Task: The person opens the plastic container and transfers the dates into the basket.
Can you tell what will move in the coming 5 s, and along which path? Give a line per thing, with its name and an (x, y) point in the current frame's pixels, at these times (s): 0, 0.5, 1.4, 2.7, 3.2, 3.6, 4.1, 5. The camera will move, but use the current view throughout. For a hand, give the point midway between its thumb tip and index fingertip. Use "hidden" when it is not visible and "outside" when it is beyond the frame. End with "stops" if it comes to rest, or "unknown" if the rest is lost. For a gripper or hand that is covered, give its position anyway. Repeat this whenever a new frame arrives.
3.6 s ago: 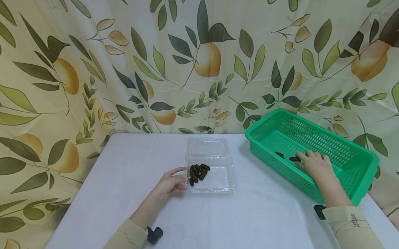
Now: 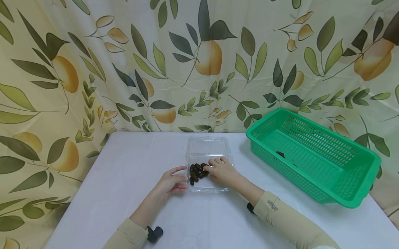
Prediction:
dark brown date: (204, 174) (204, 174) (205, 171) (253, 149) (276, 146) (288, 147) (292, 152) (292, 159)
right hand: (214, 173) (214, 174) (214, 171) (264, 151) (287, 149) (298, 150) (301, 154) (302, 155)

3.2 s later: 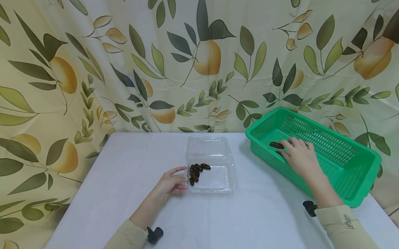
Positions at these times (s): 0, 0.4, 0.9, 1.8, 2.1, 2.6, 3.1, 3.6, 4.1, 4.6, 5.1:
dark brown date: (276, 145) (288, 146) (292, 152) (291, 159) stops
right hand: (287, 148) (297, 149) (301, 154) (302, 154) (297, 147) (274, 142) (247, 149) (226, 159) (216, 167) stops

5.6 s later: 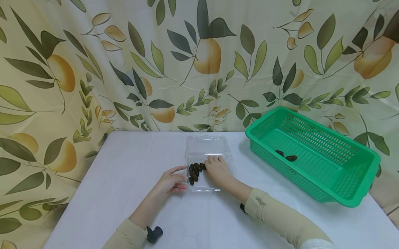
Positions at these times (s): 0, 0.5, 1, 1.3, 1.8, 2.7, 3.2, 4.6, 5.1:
dark brown date: (203, 166) (202, 165) (202, 160) (208, 157) (222, 151) (264, 134) (266, 133) hidden hidden
right hand: (214, 167) (213, 167) (213, 160) (219, 157) (232, 152) (273, 137) (275, 135) (273, 138) (267, 132)

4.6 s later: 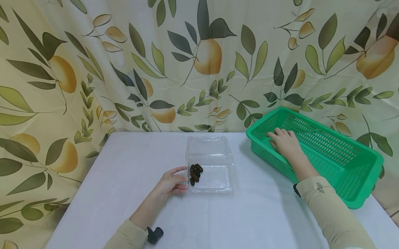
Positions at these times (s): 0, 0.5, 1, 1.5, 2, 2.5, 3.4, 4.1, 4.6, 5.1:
dark brown date: (199, 168) (199, 168) (199, 168) (199, 168) (199, 168) (199, 168) (198, 168) (197, 166) (205, 160) (224, 153)
right hand: (275, 139) (268, 133) (242, 143) (222, 156) (211, 164) (208, 168) (209, 169) (209, 167) (217, 161) (234, 154)

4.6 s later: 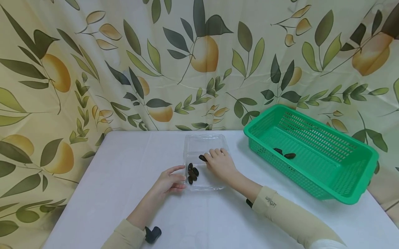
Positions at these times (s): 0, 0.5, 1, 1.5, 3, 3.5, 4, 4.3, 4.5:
dark brown date: (203, 158) (222, 151) (245, 148) (269, 146) (314, 158) (312, 161) (306, 169) stops
right hand: (214, 160) (232, 152) (255, 150) (279, 148) (323, 161) (320, 163) (320, 162) (312, 154) (299, 148)

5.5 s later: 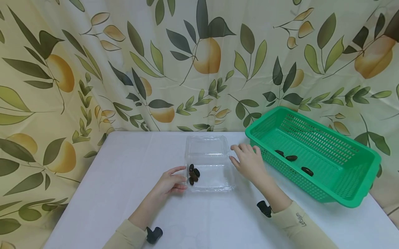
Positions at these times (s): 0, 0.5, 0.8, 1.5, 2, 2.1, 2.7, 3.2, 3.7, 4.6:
dark brown date: (196, 173) (196, 173) (196, 173) (196, 171) (197, 171) (197, 171) (197, 169) (200, 166) (211, 160) (251, 143)
right hand: (238, 153) (221, 159) (211, 165) (205, 170) (206, 171) (206, 172) (206, 169) (209, 167) (221, 161) (260, 145)

